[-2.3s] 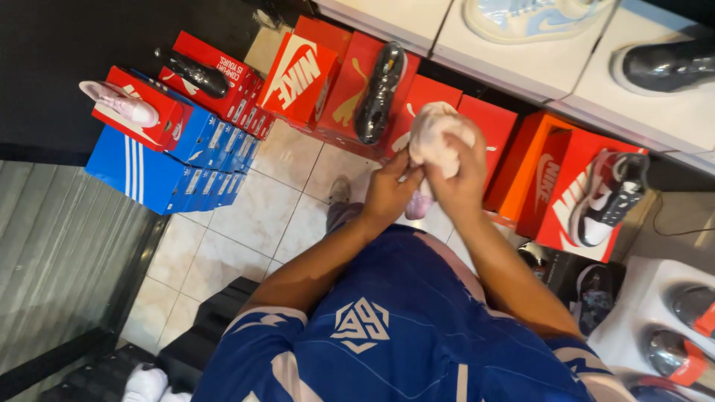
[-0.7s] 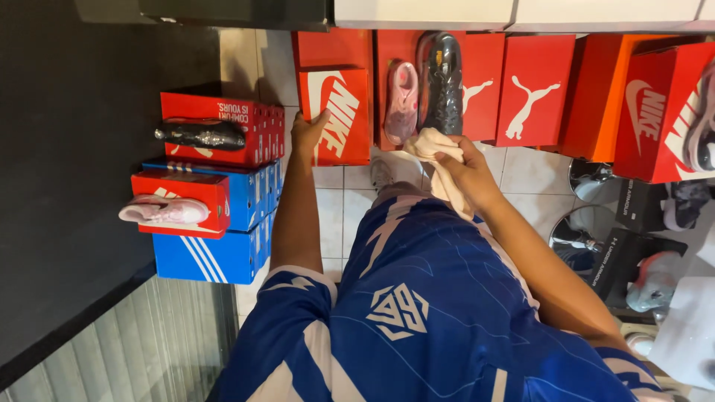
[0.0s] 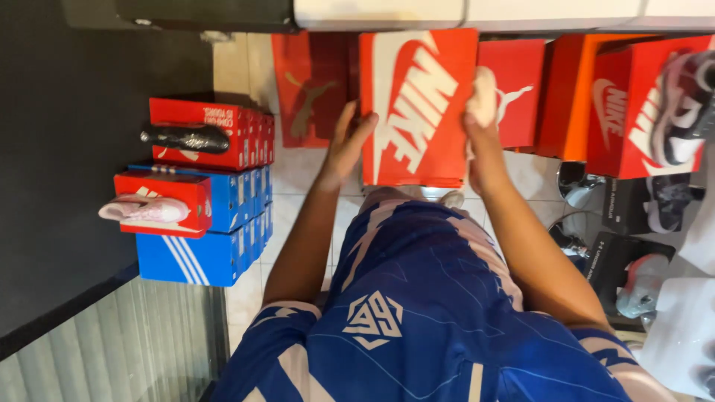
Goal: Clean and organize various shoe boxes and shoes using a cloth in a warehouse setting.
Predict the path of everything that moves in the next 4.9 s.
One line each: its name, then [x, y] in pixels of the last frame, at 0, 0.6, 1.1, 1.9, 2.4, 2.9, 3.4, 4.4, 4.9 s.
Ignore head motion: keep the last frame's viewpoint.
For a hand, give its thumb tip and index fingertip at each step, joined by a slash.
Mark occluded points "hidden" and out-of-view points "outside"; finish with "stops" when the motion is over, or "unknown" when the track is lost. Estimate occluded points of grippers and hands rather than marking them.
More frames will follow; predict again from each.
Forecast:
pale peach cloth: [483, 98] outside outside [688, 170] [567, 161] [382, 278] [285, 305] [200, 268] [184, 271]
small red Nike shoe box: [417, 108] [626, 191] [690, 239] [610, 146] [496, 180] [294, 264] [196, 315] [161, 259] [148, 267]
left hand: [386, 119]/[373, 105] [578, 196]/[583, 154] [627, 251]/[632, 193] [592, 179]/[538, 141] [480, 214]/[445, 196] [312, 299]/[286, 293] [204, 333]/[196, 332] [191, 264]/[200, 260] [171, 281]/[171, 278]
right hand: [467, 120]/[476, 103] [670, 177]/[701, 143] outside [647, 214]/[673, 179] [571, 154]/[568, 127] [379, 296]/[368, 260] [295, 305]/[274, 298] [180, 273]/[172, 266] [160, 264]/[152, 255]

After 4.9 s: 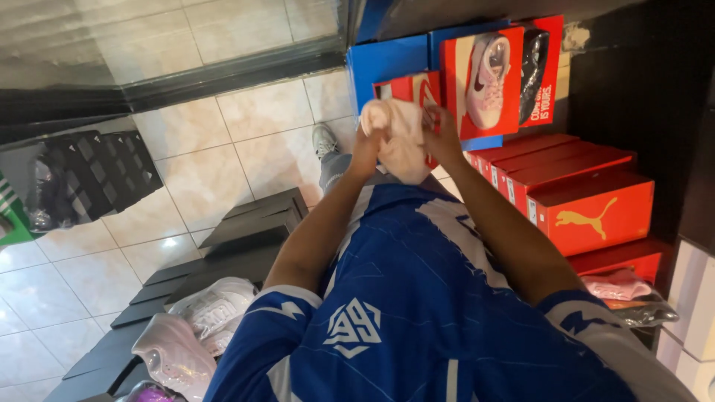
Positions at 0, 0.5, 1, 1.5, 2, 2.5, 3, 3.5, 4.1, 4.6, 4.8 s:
pale peach cloth: [399, 136] [448, 133] [440, 90] [450, 99] [373, 150] [363, 159] [344, 142] [546, 254] [541, 254] [384, 185] [367, 169]
small pink shoe: [614, 287] [614, 287] [614, 287] [614, 287] [614, 287] [614, 287] [614, 287] [607, 286] [613, 237] [403, 117] [392, 105]
small red Nike shoe box: [413, 106] [410, 122] [408, 130] [411, 133] [408, 127] [397, 118] [385, 111] stops
left hand: [383, 123]/[377, 112] [449, 128]/[441, 96] [447, 105]/[431, 84] [448, 103]/[448, 98] [362, 141]/[364, 140] [375, 142]/[368, 123] [363, 128]/[344, 119] [563, 266]/[583, 253] [554, 249]/[580, 230] [396, 165]/[391, 130] [377, 152]/[380, 119]
right hand: [427, 127]/[431, 111] [460, 129]/[472, 109] [476, 135]/[472, 122] [480, 135]/[477, 122] [445, 132]/[455, 108] [374, 163]/[379, 143] [596, 280]/[616, 275] [580, 277]/[614, 298] [571, 243]/[616, 245] [390, 144]/[418, 115] [381, 134]/[407, 102]

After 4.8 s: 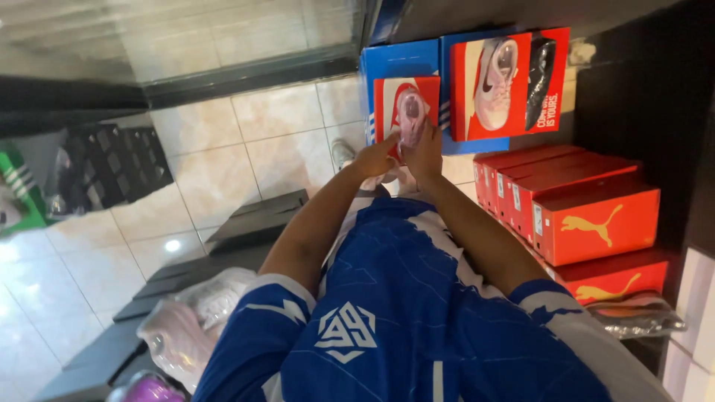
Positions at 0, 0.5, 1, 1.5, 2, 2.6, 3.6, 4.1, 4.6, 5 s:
pale peach cloth: [385, 176] [388, 166] [383, 160] [386, 150] [404, 178] [361, 325] [284, 384] [246, 367] [233, 377] [252, 352]
small red Nike shoe box: [404, 108] [411, 110] [412, 98] [415, 104] [410, 88] stops
black Adidas shoe box: [266, 376] [266, 376] [266, 376] [266, 376] [266, 376] [266, 376] [283, 359] [277, 374] [272, 397] [278, 396]
left hand: [396, 161]/[399, 130] [403, 150]/[399, 124] [402, 139]/[388, 113] [377, 138]/[377, 123] [429, 210]/[399, 189] [369, 348]/[357, 339] [321, 361]/[319, 361] [297, 375]/[292, 369] [296, 392]/[290, 388] [303, 394]/[297, 389]
right hand: [399, 144]/[425, 115] [412, 145]/[433, 125] [417, 128]/[445, 112] [440, 122]/[450, 107] [422, 195]/[405, 168] [355, 325]/[349, 315] [283, 388]/[255, 397] [256, 370]/[236, 375] [237, 379]/[223, 380] [237, 364]/[239, 349]

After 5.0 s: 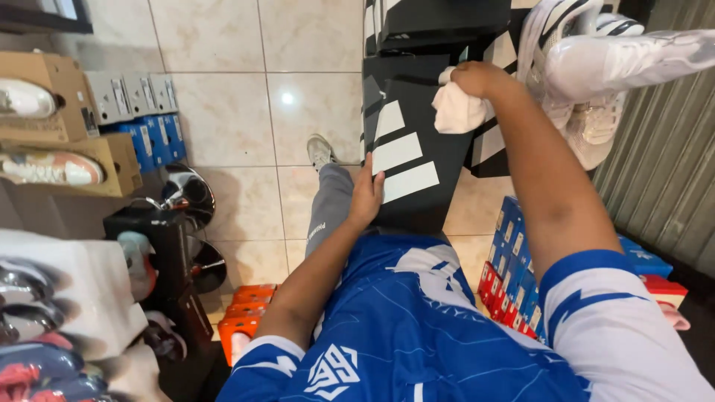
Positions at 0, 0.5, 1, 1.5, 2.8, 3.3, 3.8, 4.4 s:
pale peach cloth: [458, 106] [457, 151] [469, 161] [451, 166] [370, 124] [371, 177] [437, 187] [474, 165]
black Adidas shoe box: [411, 151] [434, 166] [435, 160] [409, 142] [426, 142] [439, 142] [423, 173] [424, 169]
left hand: [382, 177]/[369, 157] [389, 180]/[376, 162] [387, 176]/[374, 158] [382, 166]/[368, 148] [365, 122]/[357, 111] [372, 171]/[373, 161] [431, 181]/[438, 155] [466, 196]/[485, 183]
right hand: [451, 78]/[449, 74] [424, 170]/[412, 154] [429, 180]/[438, 153] [462, 128]/[467, 114] [421, 180]/[453, 128] [424, 179]/[453, 128] [471, 188]/[468, 157] [485, 231]/[508, 193]

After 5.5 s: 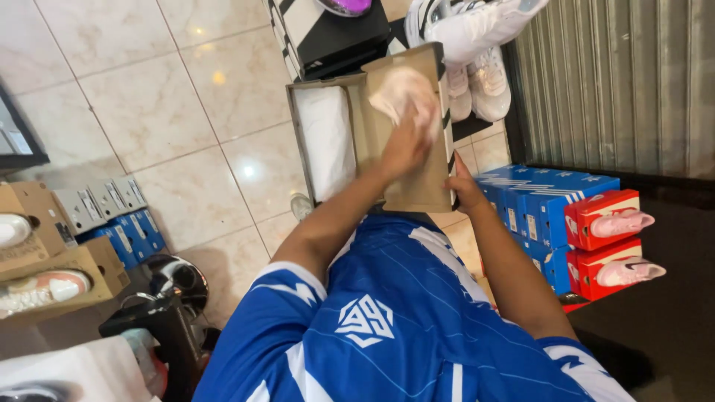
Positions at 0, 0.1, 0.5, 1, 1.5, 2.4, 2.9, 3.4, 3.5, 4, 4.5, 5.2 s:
pale peach cloth: [404, 96] [421, 150] [322, 180] [352, 207] [431, 106] [432, 173] [359, 168] [411, 150] [419, 147] [486, 236] [469, 224] [484, 150]
black Adidas shoe box: [360, 140] [363, 143] [342, 174] [382, 168] outside stops
plastic-wrapped white sneaker: [483, 27] [483, 27] [483, 27] [483, 27] [483, 27] [424, 50] [402, 102] [360, 156] [368, 161] [401, 178] [361, 130] [405, 119]
left hand: [429, 138]/[429, 109] [425, 182]/[429, 162] [316, 171]/[329, 172] [354, 189]/[342, 162] [433, 69]/[402, 57] [409, 155]/[385, 140] [358, 183]/[362, 97] [334, 163]/[356, 129] [347, 176]/[357, 125] [379, 166]/[411, 123] [334, 131]/[345, 100] [397, 153]/[396, 115]
right hand: [446, 184]/[445, 146] [447, 189]/[447, 151] [386, 201]/[400, 163] [384, 182]/[398, 148] [557, 14]/outside [486, 111]/[469, 48] [423, 210]/[400, 121] [409, 160]/[380, 158] [421, 156]/[402, 141] [488, 255]/[511, 196] [461, 251]/[470, 213] [450, 222]/[418, 199]

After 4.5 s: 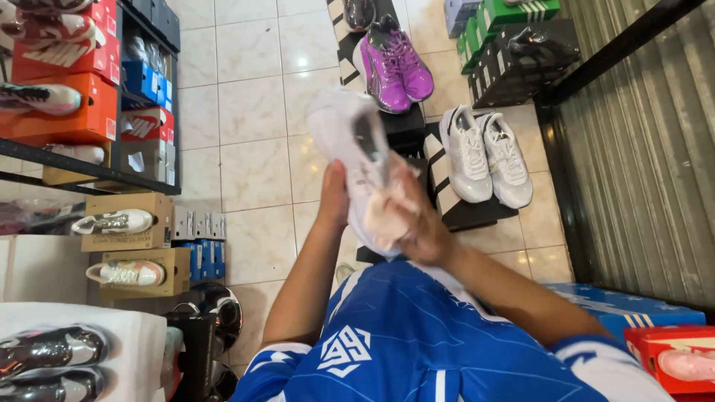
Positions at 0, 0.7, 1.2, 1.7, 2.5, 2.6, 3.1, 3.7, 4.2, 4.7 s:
pale peach cloth: [391, 212] [382, 144] [407, 128] [397, 156] [435, 175] [446, 177] [380, 146] [357, 166] [409, 218] [455, 193]
plastic-wrapped white sneaker: [357, 168] [381, 157] [380, 178] [362, 128] [382, 163] [373, 163] [403, 183] [366, 159] [367, 142] [422, 180]
left hand: [335, 160]/[352, 148] [369, 175]/[378, 156] [336, 157]/[371, 142] [341, 143]/[353, 125] [352, 133]/[382, 121] [348, 139]/[378, 128] [364, 161]/[395, 155] [332, 148]/[364, 140] [333, 134]/[343, 134] [425, 188]/[389, 160]
right hand: [389, 238]/[387, 198] [363, 192]/[342, 170] [423, 139]/[429, 112] [384, 184]/[397, 144] [435, 189]/[428, 173] [430, 203]/[433, 179] [380, 156]/[376, 130] [364, 199]/[357, 166] [409, 223]/[412, 211] [443, 200]/[444, 181]

